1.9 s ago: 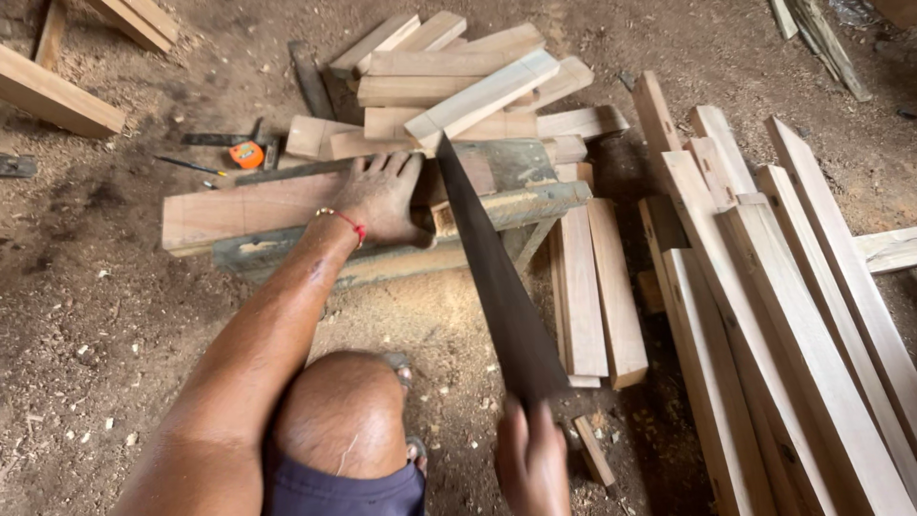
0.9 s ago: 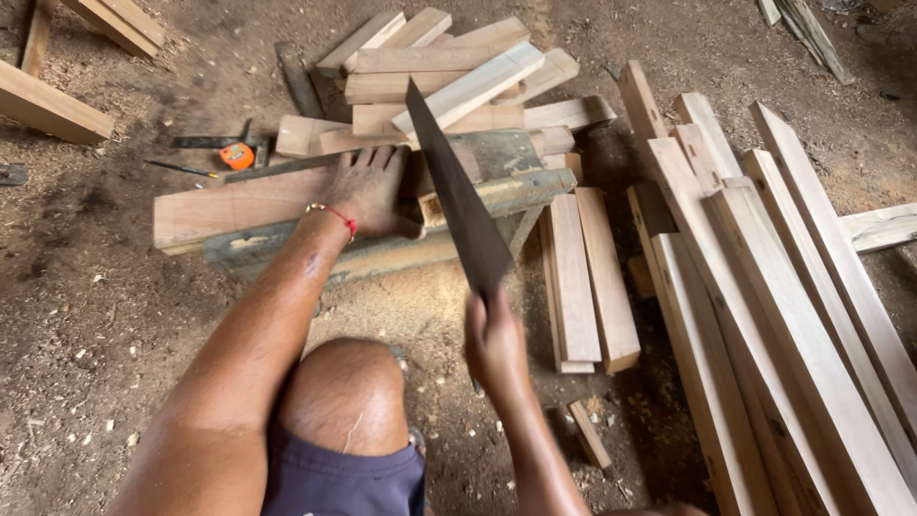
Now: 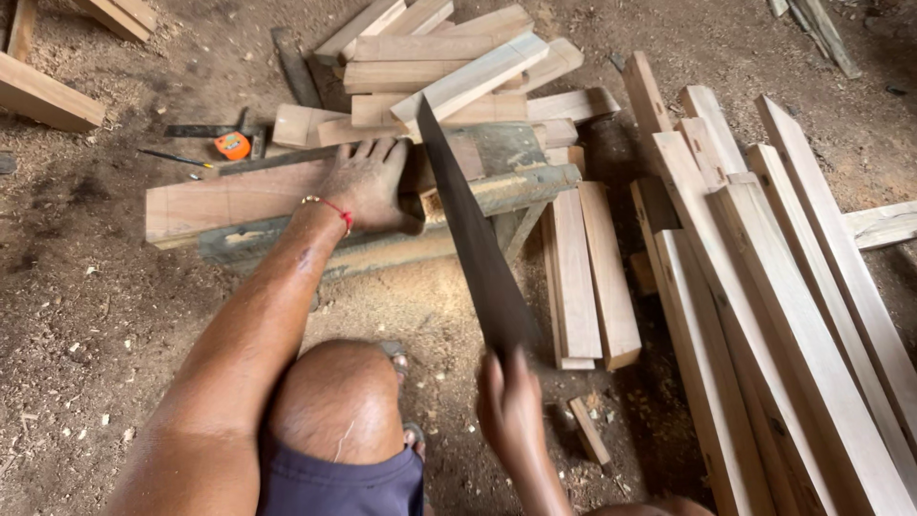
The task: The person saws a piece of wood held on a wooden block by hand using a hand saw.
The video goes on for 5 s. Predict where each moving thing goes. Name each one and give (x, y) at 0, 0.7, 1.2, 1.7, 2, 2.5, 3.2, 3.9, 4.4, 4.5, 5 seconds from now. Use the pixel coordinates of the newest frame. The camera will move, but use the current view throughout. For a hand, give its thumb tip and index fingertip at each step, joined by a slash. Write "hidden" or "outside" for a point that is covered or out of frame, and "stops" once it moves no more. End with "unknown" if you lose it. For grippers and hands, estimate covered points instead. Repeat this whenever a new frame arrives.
hand saw: (480, 258) (483, 274) (491, 270) (513, 347) (468, 199) (505, 350) (566, 323) (563, 310) (555, 325) (540, 321) (503, 324)
reddish wooden plank: (304, 188) (306, 192) (308, 187) (313, 194) (314, 186) (313, 191) (330, 184) (332, 201) (321, 187) stops
left hand: (417, 237)/(398, 138) (416, 237)/(397, 144) (421, 235)/(399, 139) (424, 241)/(408, 143) (422, 237)/(405, 140) (424, 236)/(406, 135) (432, 187)/(409, 132) (420, 203)/(430, 164) (420, 159)/(408, 149) (418, 162)/(401, 144) (422, 240)/(403, 137)
right hand: (493, 354)/(484, 374) (493, 370)/(483, 392) (502, 360)/(489, 388) (525, 456)/(521, 444) (474, 283)/(477, 286) (550, 456)/(520, 444) (556, 410)/(537, 399) (550, 402)/(535, 391) (561, 429)/(543, 444) (552, 435)/(530, 446) (520, 433)/(505, 445)

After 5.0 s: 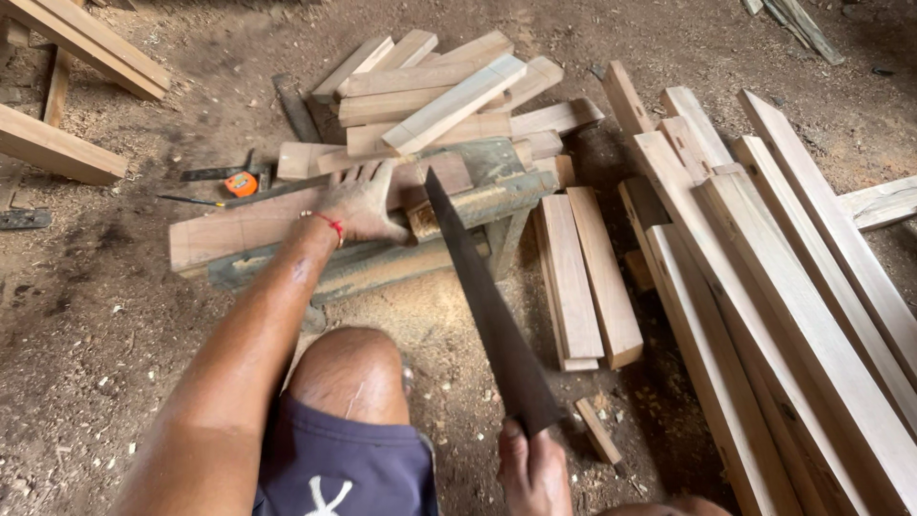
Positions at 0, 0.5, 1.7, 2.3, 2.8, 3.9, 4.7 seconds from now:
hand saw: (494, 322) (465, 245) (454, 212) (459, 227) (543, 335) (567, 293) (558, 295)
reddish wooden plank: (315, 211) (305, 206) (310, 212) (306, 207) (308, 211) (327, 225) (329, 233)
left hand: (412, 249)/(388, 157) (410, 248)/(382, 162) (411, 246)/(385, 163) (408, 243)/(381, 158) (416, 206)/(388, 152) (330, 259)/(302, 220) (373, 252)/(362, 197)
right hand: (518, 425)/(505, 439) (489, 346)/(481, 354) (474, 300)/(472, 301) (482, 321)/(473, 323) (564, 448)/(554, 432) (565, 387)/(546, 379) (557, 387)/(538, 385)

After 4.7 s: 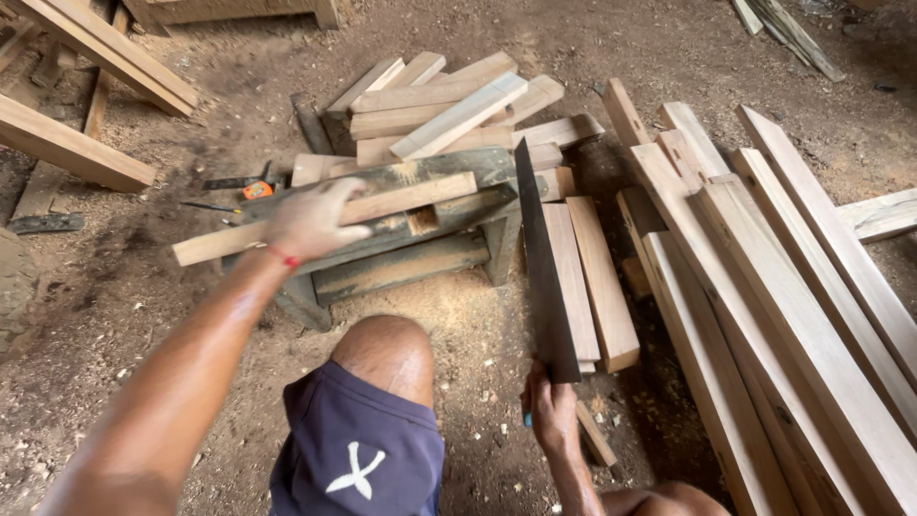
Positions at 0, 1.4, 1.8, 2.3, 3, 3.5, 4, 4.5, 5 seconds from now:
hand saw: (545, 280) (478, 280) (454, 229) (440, 193) (472, 283) (487, 299) (483, 296) (557, 289) (536, 296)
reddish wooden plank: (330, 218) (309, 195) (304, 195) (306, 198) (309, 198) (319, 201) (315, 202) (327, 199) (310, 199)
left hand: (369, 235)/(360, 186) (400, 235)/(379, 153) (401, 236)/(379, 156) (399, 237)/(376, 158) (399, 234)/(382, 154) (403, 238)/(388, 160) (402, 235)/(383, 159) (344, 217)/(344, 180) (318, 220)/(308, 181)
right hand: (544, 366)/(527, 367) (494, 364)/(486, 378) (474, 311)/(469, 320) (455, 264)/(458, 265) (490, 373)/(483, 376) (500, 386)/(494, 393) (503, 389)/(497, 399) (565, 385)/(553, 395) (546, 383)/(535, 403)

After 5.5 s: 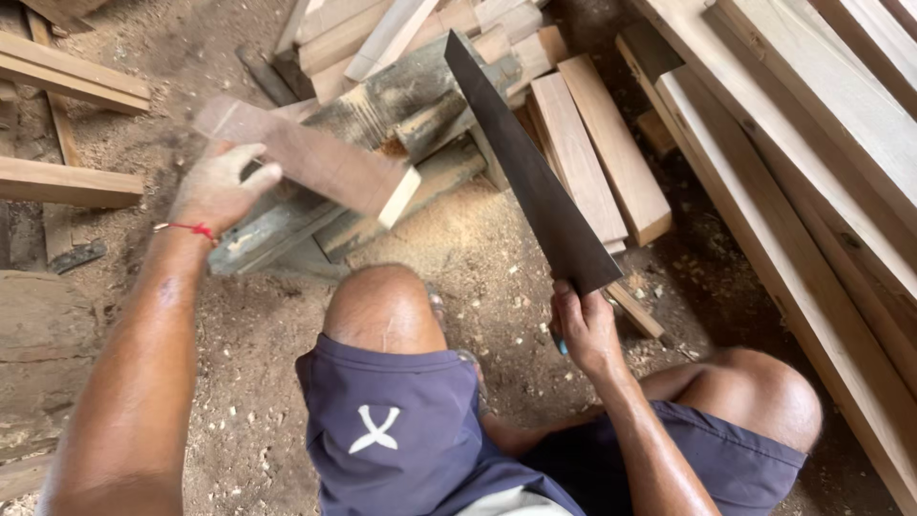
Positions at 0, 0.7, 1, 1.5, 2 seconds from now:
hand saw: (537, 186) (518, 180) (533, 155) (521, 175) (522, 171)
reddish wooden plank: (305, 158) (257, 106) (257, 106) hidden hidden
left hand: (275, 172)/(259, 157) (202, 236)/(185, 227) (218, 239)/(210, 236) (209, 258)/(209, 250) (229, 239)/(225, 223)
right hand: (562, 285)/(555, 284) (547, 274)/(544, 295) (550, 254)/(546, 269) (543, 274)/(544, 286) (529, 278)/(532, 281)

